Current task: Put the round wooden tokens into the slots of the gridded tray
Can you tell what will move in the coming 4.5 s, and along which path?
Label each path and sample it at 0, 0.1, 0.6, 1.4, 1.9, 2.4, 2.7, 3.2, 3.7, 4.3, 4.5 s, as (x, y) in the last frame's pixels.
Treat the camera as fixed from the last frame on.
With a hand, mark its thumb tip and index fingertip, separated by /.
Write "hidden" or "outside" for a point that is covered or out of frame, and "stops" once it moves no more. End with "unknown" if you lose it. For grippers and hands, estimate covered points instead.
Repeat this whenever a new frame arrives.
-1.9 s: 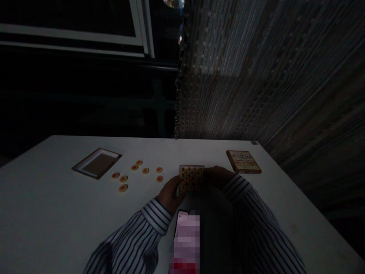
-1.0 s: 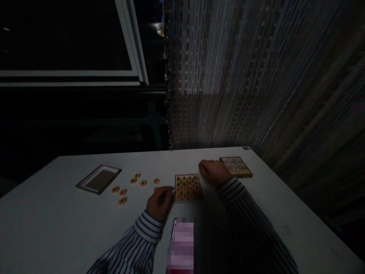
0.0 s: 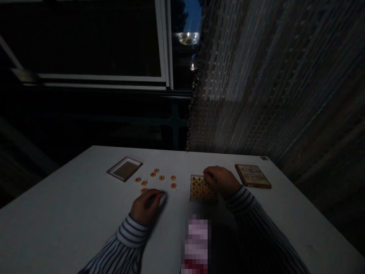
left hand: (161, 197)/(162, 194) (157, 196)/(158, 193) (144, 191)/(142, 188) (144, 195)/(143, 189) (144, 193)/(143, 188) (144, 192)/(144, 188) (145, 192)/(144, 187) (145, 192)/(142, 185) (145, 193)/(143, 186) (148, 194)/(145, 186) (150, 193)/(147, 187)
right hand: (206, 175)/(204, 175) (203, 175)/(201, 176) (182, 182)/(182, 182) (162, 195)/(160, 193) (163, 197)/(161, 194) (162, 198)/(160, 196) (163, 198)/(160, 196) (162, 198)/(160, 196) (164, 197)/(161, 194) (168, 190)/(164, 185) (171, 188)/(168, 185)

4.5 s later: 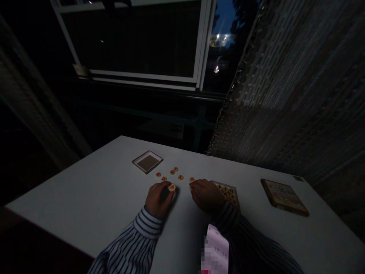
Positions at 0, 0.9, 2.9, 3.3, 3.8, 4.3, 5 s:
round wooden token with red character: (172, 188) (191, 186) (212, 193) stops
left hand: (173, 191)/(171, 184) (191, 191)/(190, 182) (211, 197)/(210, 189) (211, 197)/(210, 190) (211, 194)/(207, 190) stops
right hand: (193, 191)/(190, 186) (209, 192)/(205, 186) (216, 193)/(213, 192) (217, 193)/(214, 192) (217, 195)/(212, 193) (214, 194)/(213, 195) (213, 196)/(211, 194)

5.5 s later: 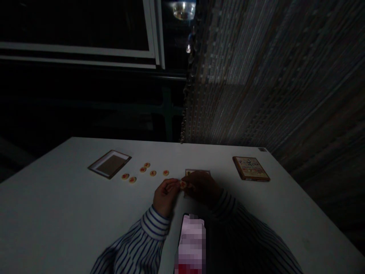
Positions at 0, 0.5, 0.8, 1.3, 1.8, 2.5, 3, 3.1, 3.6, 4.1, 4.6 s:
round wooden token with red character: (183, 184) (184, 184) (189, 178) (201, 174) (206, 172) (208, 173) (208, 174) (208, 175) stops
left hand: (181, 184)/(178, 181) (180, 184)/(178, 181) (181, 185)/(178, 182) (184, 189)/(183, 184) (186, 191)/(185, 185) (186, 193)/(187, 185) stops
right hand: (183, 187)/(184, 185) (184, 186)/(185, 185) (191, 184)/(190, 179) (203, 181)/(200, 173) (209, 177)/(206, 169) (210, 176)/(207, 170) (210, 178)/(208, 174) stops

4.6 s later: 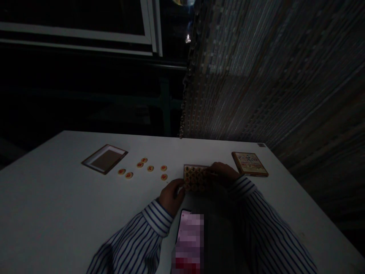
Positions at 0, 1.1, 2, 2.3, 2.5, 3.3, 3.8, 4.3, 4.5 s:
right hand: (209, 175)/(207, 172) (211, 176)/(209, 175) (212, 182)/(207, 178) (211, 183)/(208, 181) (210, 183)/(207, 181) (214, 183)/(209, 178) (215, 190)/(212, 185) stops

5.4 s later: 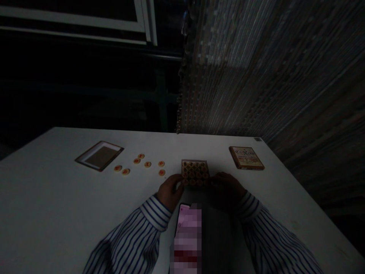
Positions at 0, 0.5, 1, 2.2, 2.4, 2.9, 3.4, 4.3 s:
left hand: (182, 185)/(184, 178) (182, 185)/(185, 178) (182, 185)/(185, 178) (181, 185)/(184, 179) (181, 185)/(184, 179) (181, 186)/(184, 179) (181, 186)/(184, 179) (171, 182)/(173, 179)
right hand: (211, 186)/(209, 182) (211, 186)/(209, 183) (212, 184)/(210, 180) (212, 179)/(206, 174) (211, 180)/(205, 174) (211, 180)/(205, 174) (211, 180)/(205, 174) (217, 172)/(213, 167)

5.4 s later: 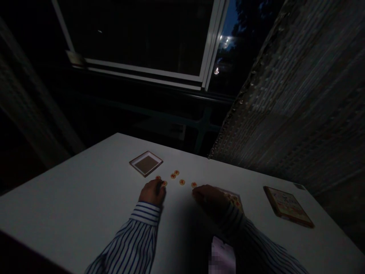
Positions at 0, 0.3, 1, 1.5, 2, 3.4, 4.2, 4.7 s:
round wooden token with red character: (164, 183) (165, 184) (165, 182) (169, 180) (172, 181) (207, 191) (213, 197) (215, 200)
left hand: (163, 186)/(162, 181) (164, 188)/(164, 182) (166, 183)/(165, 180) (170, 183)/(166, 174) (172, 185)/(167, 175) (208, 194)/(206, 183) (212, 201)/(211, 191) (214, 205)/(213, 194)
right hand: (198, 194)/(193, 194) (184, 197)/(180, 194) (184, 199)/(179, 196) (184, 199)/(179, 196) (186, 195)/(182, 191) (226, 193)/(221, 187) (221, 197)/(219, 195) unknown

